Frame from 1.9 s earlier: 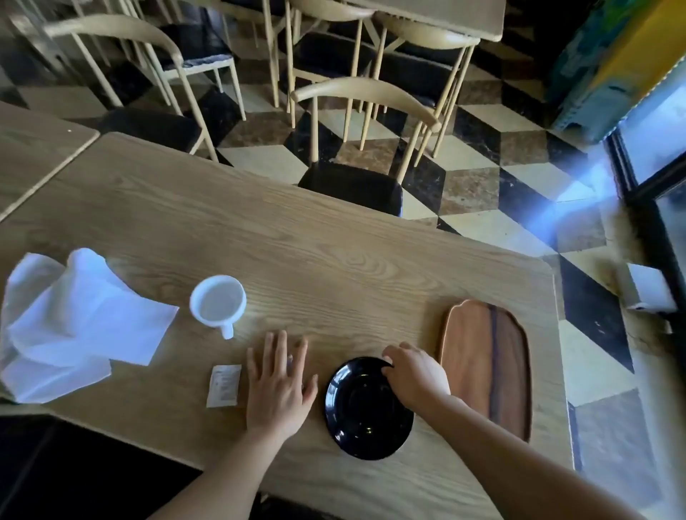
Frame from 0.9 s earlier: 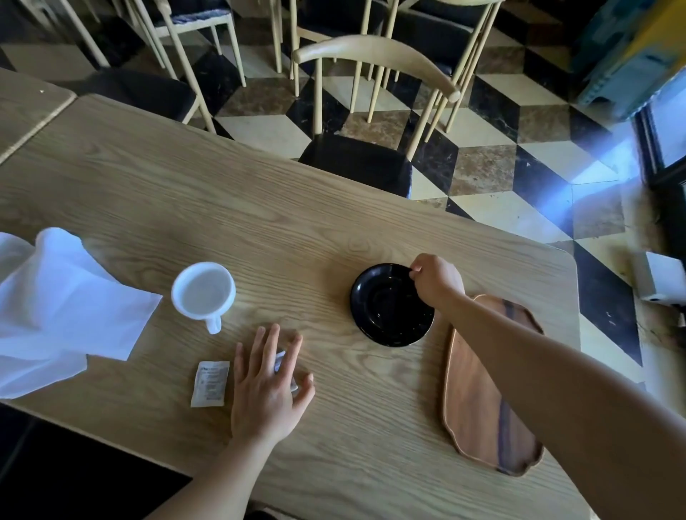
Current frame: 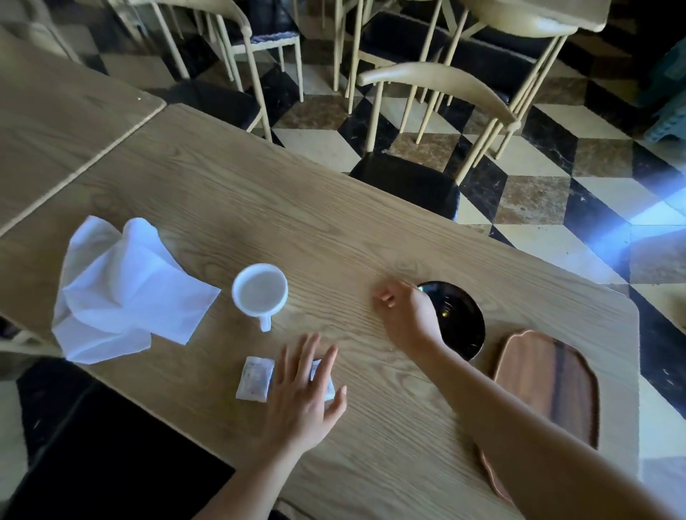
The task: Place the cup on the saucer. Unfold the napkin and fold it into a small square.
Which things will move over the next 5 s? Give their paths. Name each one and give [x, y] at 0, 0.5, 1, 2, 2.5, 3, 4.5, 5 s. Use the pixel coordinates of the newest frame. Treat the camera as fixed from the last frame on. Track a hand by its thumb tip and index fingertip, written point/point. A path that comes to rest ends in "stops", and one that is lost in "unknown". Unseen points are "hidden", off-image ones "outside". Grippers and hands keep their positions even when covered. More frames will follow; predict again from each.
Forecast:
white cup: [259, 292] [263, 293] [263, 293] [448, 313] stops
white cloth napkin: [125, 289] [125, 289] [125, 289] [125, 289] [125, 289] [125, 289] [143, 290] [151, 297]
left hand: [335, 386]/[328, 350] [245, 357]/[228, 328] [247, 357]/[231, 330] [249, 359]/[232, 332] [248, 359]/[232, 331] [248, 360]/[232, 332] [61, 307]/[46, 292] [86, 264]/[69, 270]
right hand: [370, 302]/[371, 298] [256, 324]/[277, 329] [274, 315]/[289, 338] [451, 337]/[450, 362] [449, 340]/[444, 357] [437, 337]/[443, 352] [197, 294]/[210, 281] [206, 297]/[210, 294]

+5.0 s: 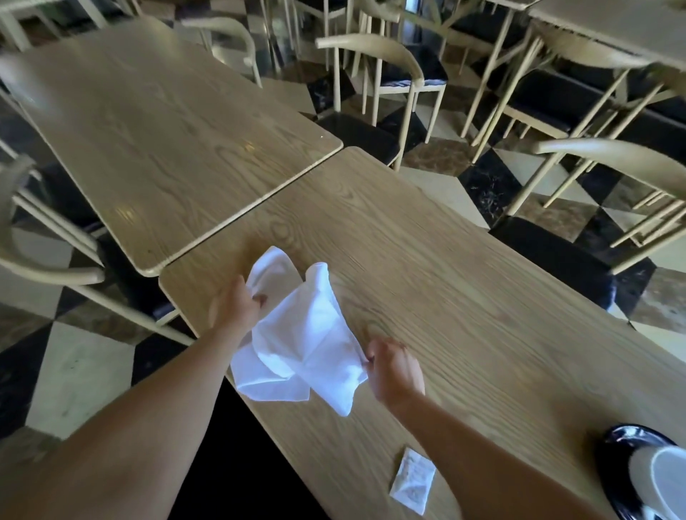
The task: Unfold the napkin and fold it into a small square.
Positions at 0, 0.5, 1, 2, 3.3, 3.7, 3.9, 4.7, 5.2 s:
white cloth napkin: [298, 332] [392, 320] [460, 306] [453, 322] [465, 364] [490, 389] [489, 428] [451, 410] [450, 393]
left hand: [264, 293]/[248, 295] [317, 258]/[318, 258] [372, 235]/[358, 226] [331, 303]/[313, 323] [309, 383]/[323, 364] [328, 396]/[332, 396] [331, 436]/[333, 436] [391, 392]/[376, 354] [370, 416]/[367, 381]
right hand: [368, 360]/[371, 358] [555, 331]/[557, 327] [600, 291]/[623, 277] [621, 303]/[619, 308] [591, 477]/[593, 479] [630, 508]/[628, 500] outside [499, 418]/[510, 374] [541, 447]/[540, 417]

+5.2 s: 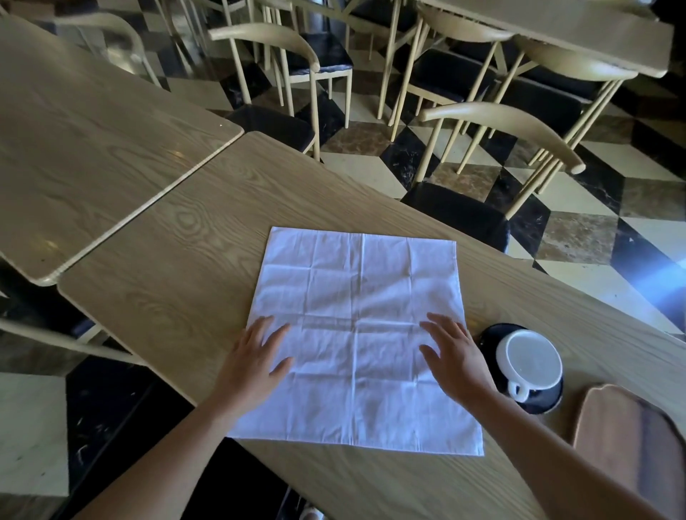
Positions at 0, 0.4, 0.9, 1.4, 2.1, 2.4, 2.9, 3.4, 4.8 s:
white cloth napkin: [357, 330] [357, 330] [355, 334] [357, 323] [358, 295] [359, 288] [361, 293] [363, 285] [362, 282]
left hand: [285, 364]/[282, 337] [228, 453]/[246, 427] [226, 421]/[233, 419] [226, 383]/[231, 382] [259, 245]/[261, 240] [269, 228]/[270, 224] [275, 231]/[276, 227] [313, 286]/[300, 260] [269, 310]/[259, 311]
right hand: [426, 354]/[425, 331] [463, 469]/[461, 439] [476, 460]/[477, 459] [482, 405]/[481, 402] [471, 266]/[470, 270] [459, 243]/[456, 247] [448, 238]/[446, 241] [339, 284]/[347, 256] [399, 299]/[421, 271]

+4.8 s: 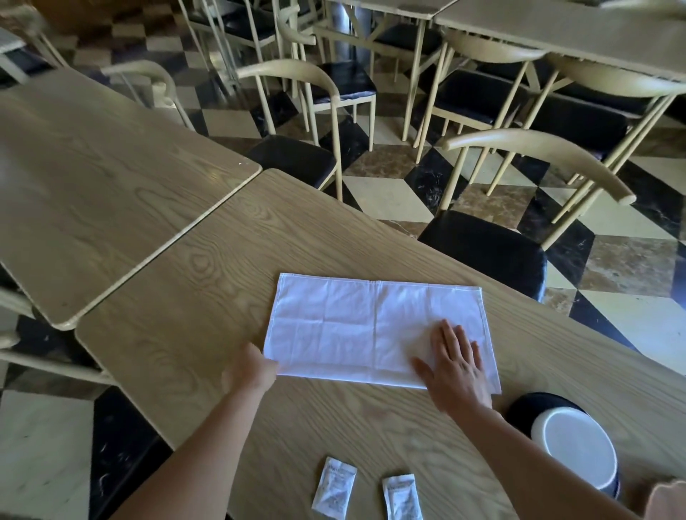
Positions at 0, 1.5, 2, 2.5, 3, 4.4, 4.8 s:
white cloth napkin: [377, 331] [434, 336] [434, 335] [428, 335] [428, 337] [410, 365] [400, 387]
left hand: [276, 365]/[265, 367] [485, 388]/[488, 387] [419, 364]/[413, 342] [413, 358]/[392, 320] [405, 323]/[381, 289] [332, 387]/[354, 381] [328, 414]/[340, 405]
right hand: [417, 357]/[442, 324] [473, 299]/[477, 307] [474, 328]/[484, 304] [459, 350]/[474, 320] [462, 357]/[477, 329] [478, 406]/[457, 395] [462, 432]/[459, 427]

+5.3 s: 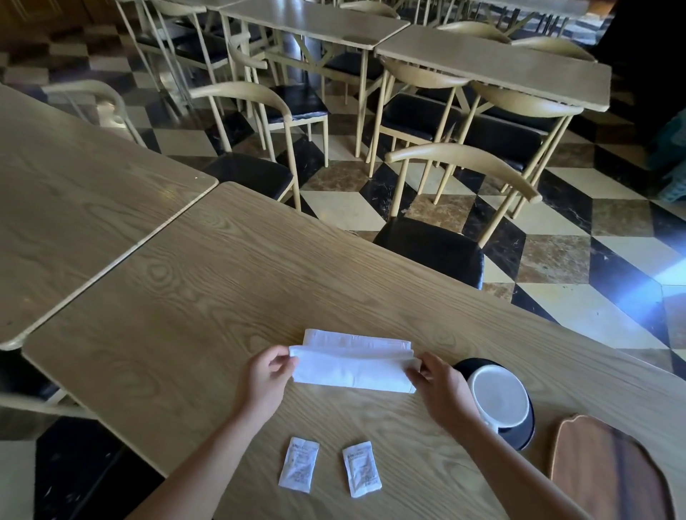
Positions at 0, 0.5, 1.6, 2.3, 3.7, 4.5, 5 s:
white cloth napkin: [354, 361] [356, 360] [349, 361] [355, 359] [393, 358] [390, 358] [385, 363]
left hand: [296, 360]/[296, 357] [305, 341]/[307, 341] [319, 373]/[302, 339] [312, 354]/[300, 369] [386, 344]/[389, 338] [380, 355]/[385, 338] [389, 381]/[382, 339]
right hand: [409, 370]/[423, 382] [406, 354]/[410, 352] [374, 367]/[389, 334] [349, 353]/[354, 347] [422, 378]/[419, 380] [419, 369]/[409, 344] [396, 380]/[401, 349]

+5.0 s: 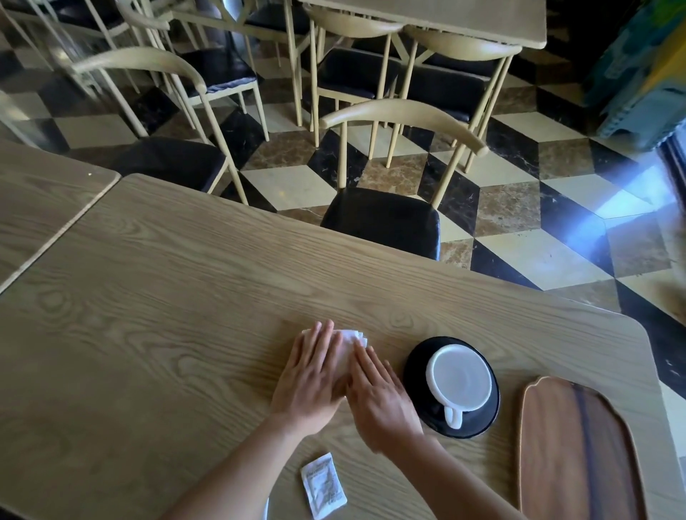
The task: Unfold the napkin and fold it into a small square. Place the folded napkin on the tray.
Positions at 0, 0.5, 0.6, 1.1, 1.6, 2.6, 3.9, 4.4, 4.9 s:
white cloth napkin: [339, 361] [329, 363] [328, 364] [324, 363] [333, 358] [465, 385] [580, 444] [577, 438] [576, 423]
left hand: [346, 380]/[333, 334] [341, 379]/[319, 337] [341, 380]/[319, 337] [332, 383]/[297, 348] [319, 368]/[311, 370] [451, 419]/[442, 370] [565, 456]/[547, 414] [541, 477]/[552, 462] [541, 462]/[548, 442]
right hand: [352, 380]/[354, 343] [345, 351]/[348, 319] [345, 352]/[348, 320] [343, 351]/[346, 318] [338, 348]/[347, 303] [489, 408]/[484, 413] [612, 466]/[620, 465] [593, 485]/[599, 452] [590, 464]/[601, 447]

